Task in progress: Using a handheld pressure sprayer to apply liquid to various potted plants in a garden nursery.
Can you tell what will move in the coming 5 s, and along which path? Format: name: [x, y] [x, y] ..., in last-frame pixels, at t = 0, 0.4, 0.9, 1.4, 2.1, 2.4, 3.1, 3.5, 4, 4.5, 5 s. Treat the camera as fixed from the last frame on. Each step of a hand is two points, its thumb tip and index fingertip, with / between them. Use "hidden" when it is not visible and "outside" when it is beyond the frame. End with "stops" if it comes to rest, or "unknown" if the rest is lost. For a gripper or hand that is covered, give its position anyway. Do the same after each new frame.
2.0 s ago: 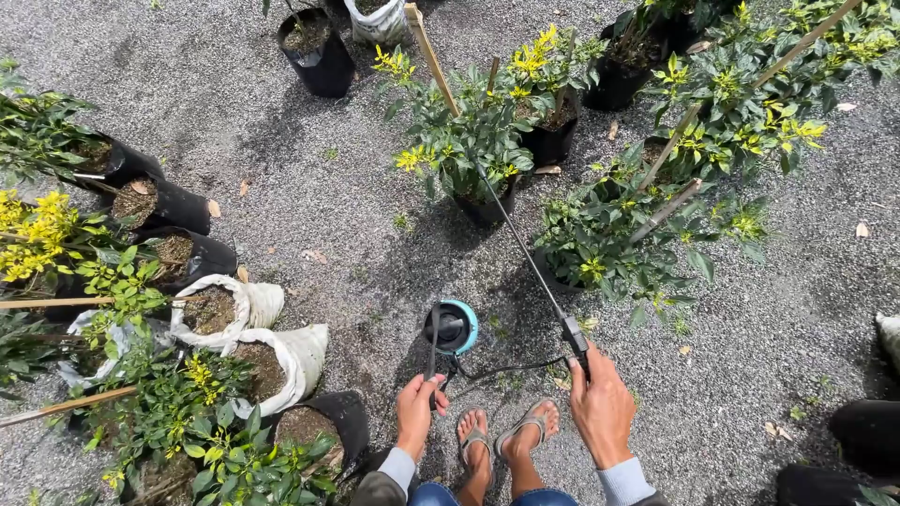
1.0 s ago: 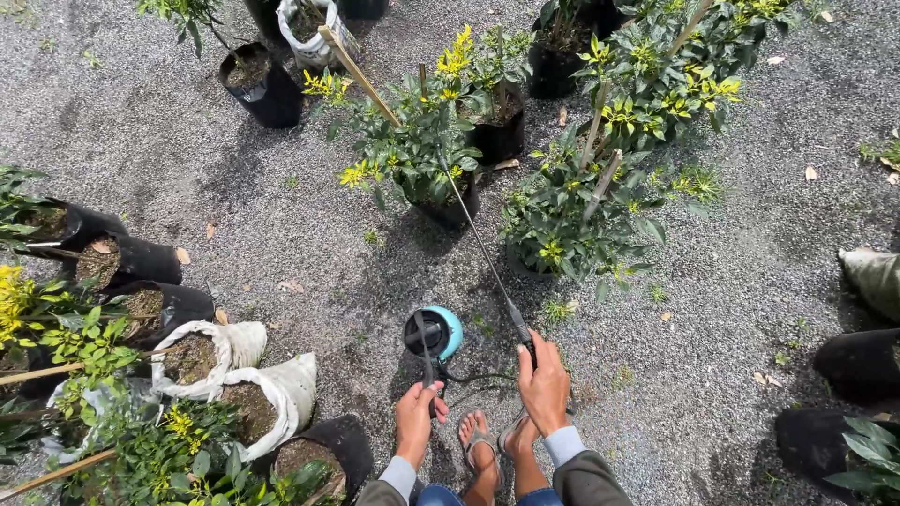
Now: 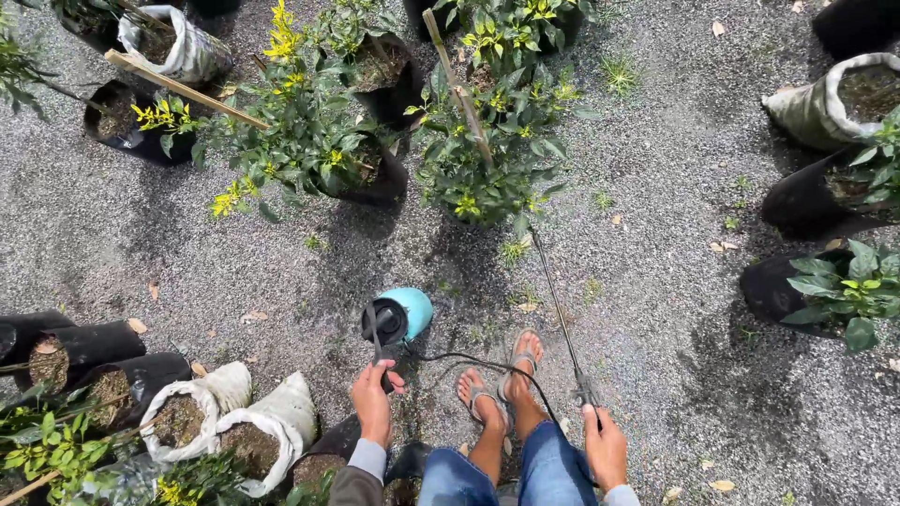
turquoise pressure sprayer tank with black cap and strap: [398, 316] [420, 310] [444, 300] [511, 295] [571, 254] [565, 238] [566, 208] [568, 199] [559, 204] [543, 219] [543, 211]
black spray wand with trigger handle: [567, 337] [578, 307] [565, 314] [613, 278] [654, 127] [642, 157] [604, 165] [648, 66] [599, 111] [535, 100] [569, 109]
left hand: [381, 364]/[395, 363] [388, 366]/[402, 370] [379, 352]/[390, 355] [409, 320]/[419, 327] [500, 284]/[515, 296] [538, 281]/[551, 297] [552, 262]/[569, 276] [578, 256]/[601, 265] [589, 273]/[607, 278] [586, 290]/[599, 287] [583, 272]/[589, 270]
right hand: [589, 408]/[585, 426] [595, 347]/[588, 360] [596, 348]/[575, 363] [661, 316]/[644, 334] [712, 182]/[712, 182] [691, 209]/[684, 229] [641, 192]/[631, 206] [692, 92]/[691, 87] [631, 123]/[632, 140] [545, 95]/[531, 111] [592, 120]/[603, 130]

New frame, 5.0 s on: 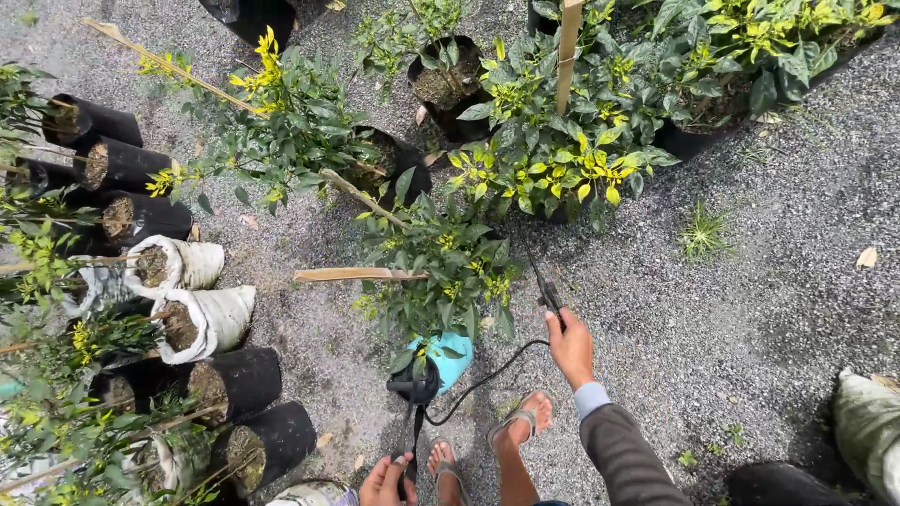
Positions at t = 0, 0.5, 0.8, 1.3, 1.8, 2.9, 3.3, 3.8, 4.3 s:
turquoise pressure sprayer tank with black cap and strap: [433, 364] [440, 371] [439, 388] [430, 405] [494, 422] [703, 333] [694, 327] [684, 331] [685, 331]
black spray wand with trigger handle: [540, 282] [550, 304] [696, 345] [662, 336] [729, 334] [728, 256] [762, 259] [854, 252] outside
left hand: [402, 456]/[415, 455] [398, 452]/[409, 467] [404, 461]/[408, 485] [368, 456]/[382, 473] [420, 430]/[430, 454] [602, 383]/[614, 405] [604, 385]/[616, 407] [625, 385]/[635, 404] [637, 397]/[651, 414]
right hand: [549, 313]/[556, 328] [556, 322]/[561, 314] [665, 422]/[650, 436] [645, 416]/[645, 418] [697, 411]/[671, 401] [725, 306]/[703, 305] [756, 342]/[718, 334] [893, 373]/outside outside

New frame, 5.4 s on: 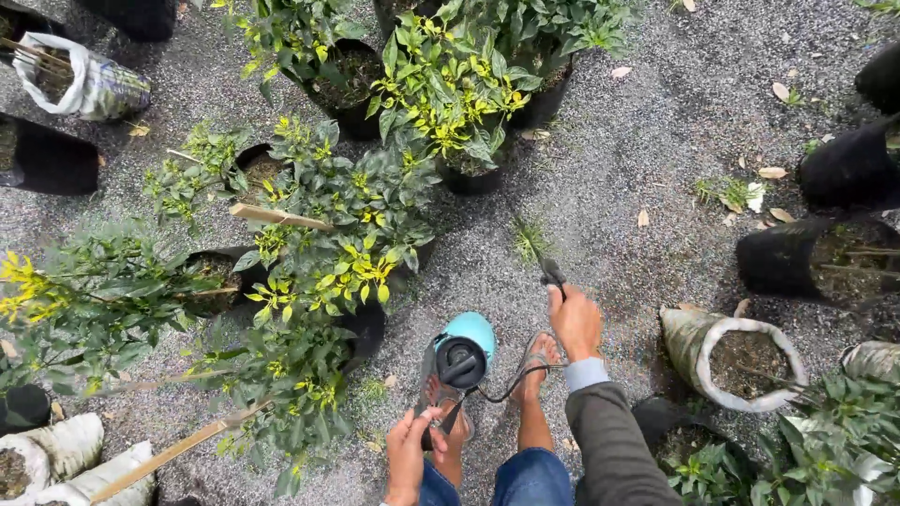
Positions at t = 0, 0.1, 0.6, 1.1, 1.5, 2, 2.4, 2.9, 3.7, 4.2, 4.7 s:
turquoise pressure sprayer tank with black cap and strap: [464, 350] [473, 345] [516, 311] [502, 282] [484, 274] [482, 277] [485, 278] [484, 281] [495, 276] [527, 272] [540, 269]
black spray wand with trigger handle: [539, 257] [549, 257] [583, 231] [481, 200] [459, 199] [457, 196] [464, 217] [572, 152] [620, 152] [700, 160] [754, 47]
left hand: [429, 412]/[441, 408] [434, 404]/[452, 405] [451, 371]/[471, 377] [460, 381]/[479, 387] [472, 370]/[488, 366] [481, 374]/[495, 374] [480, 369]/[494, 370] [492, 355]/[506, 356] [490, 348]/[506, 354] [511, 323]/[527, 326] [524, 322]/[542, 331]
right hand: [554, 287]/[561, 299] [562, 283]/[570, 291] [612, 263]/[617, 276] [488, 220]/[491, 207] [465, 211]/[468, 205] [466, 201]/[454, 210] [478, 222]/[465, 235] [598, 190]/[599, 207] [683, 224]/[682, 213] [754, 239]/[751, 240] [812, 119]/[826, 144]

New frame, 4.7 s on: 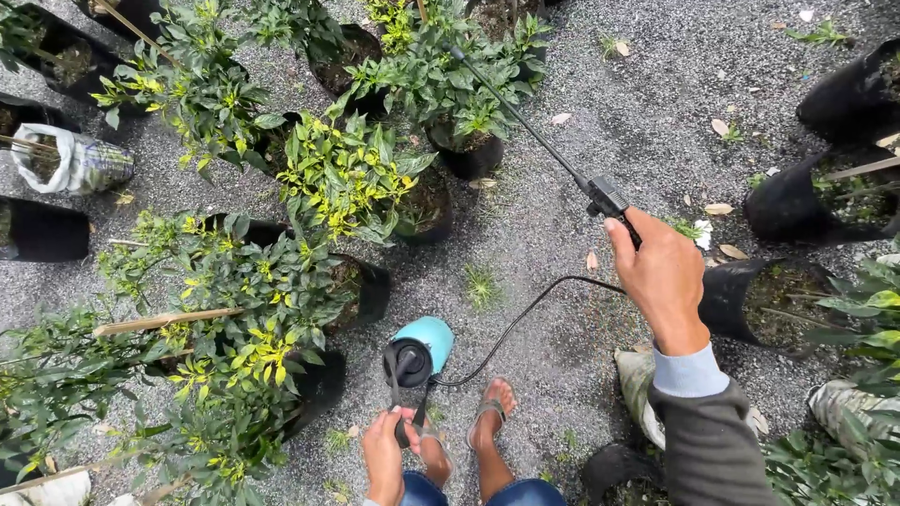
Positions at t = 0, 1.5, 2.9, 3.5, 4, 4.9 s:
turquoise pressure sprayer tank with black cap and strap: [418, 351] [425, 338] [535, 150] [530, 126] [532, 142] [545, 128]
black spray wand with trigger handle: [555, 157] [512, 246] [613, 71] outside outside outside
left hand: [396, 408]/[416, 416] [375, 388]/[390, 406] [478, 198]/[497, 207] [519, 164]/[531, 174] [531, 188]/[543, 195] [546, 168]/[562, 174]
right hand: [612, 223]/[630, 245] [519, 291]/[503, 291] [636, 130]/[617, 136] [672, 29]/[669, 44] outside outside/[743, 4]

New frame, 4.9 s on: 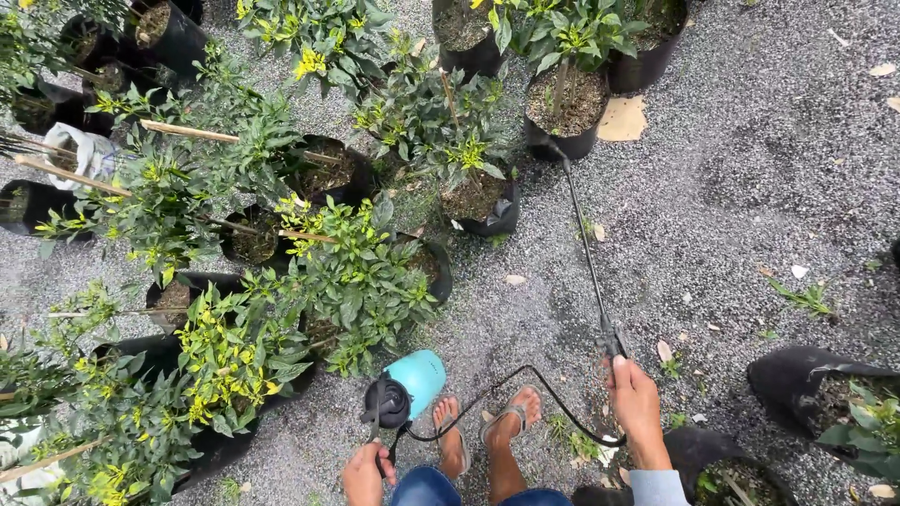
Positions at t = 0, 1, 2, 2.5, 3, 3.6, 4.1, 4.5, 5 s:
turquoise pressure sprayer tank with black cap and strap: [405, 388] [367, 413] [381, 405] [386, 402] [419, 391] [527, 308] [569, 284] [553, 284] [535, 286]
black spray wand with trigger handle: [592, 274] [448, 290] [382, 216] [564, 282] [633, 206] [662, 236] [626, 207] [706, 186] [722, 82]
left hand: [378, 442]/[389, 455] [344, 440]/[360, 447] unknown
right hand: [620, 359]/[599, 375] [473, 342]/[460, 359] [419, 312]/[429, 309] [550, 392]/[548, 399] [633, 320]/[636, 330] [669, 309]/[644, 309] [645, 269]/[622, 276] [726, 296]/[701, 322] [796, 218]/[824, 200]

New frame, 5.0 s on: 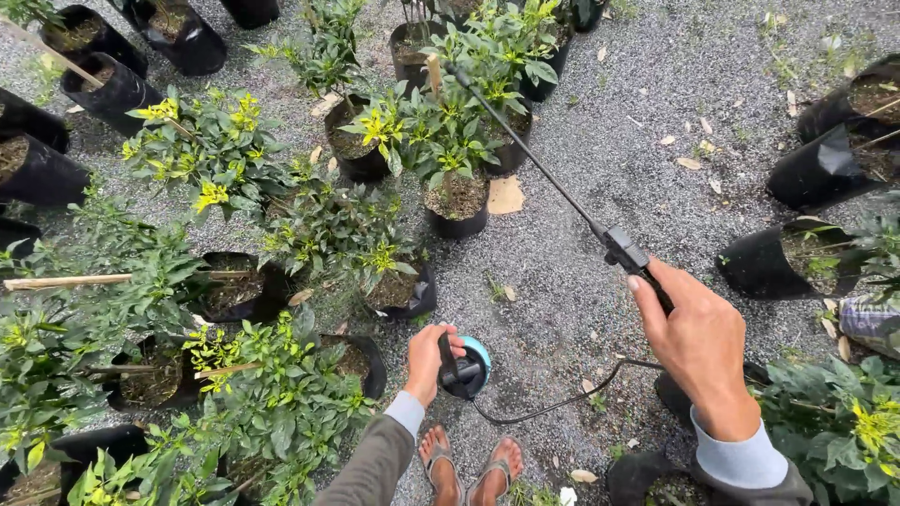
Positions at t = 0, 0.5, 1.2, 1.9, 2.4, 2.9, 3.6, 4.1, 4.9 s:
turquoise pressure sprayer tank with black cap and strap: [467, 367] [462, 366] [448, 365] [468, 354] [485, 335] [490, 336] [491, 332] [501, 318] [581, 218]
black spray wand with trigger handle: [562, 194] [586, 168] [543, 27] outside [622, 165] [556, 201] [569, 176] [579, 150] [615, 160]
left hand: [442, 326]/[456, 332] [444, 344]/[455, 345] [434, 371]/[448, 374] [450, 363]/[463, 362] [463, 363]/[478, 364] [465, 387]/[482, 390] [471, 375]/[486, 377] [463, 342]/[478, 345] [539, 228]/[552, 234]
right hand: [634, 283]/[647, 267] [645, 255]/[660, 246] [612, 34]/[635, 26] outside [661, 198]/[648, 205] [568, 238]/[555, 237] [589, 225]/[574, 229] [612, 195]/[613, 191] [658, 215]/[658, 212]

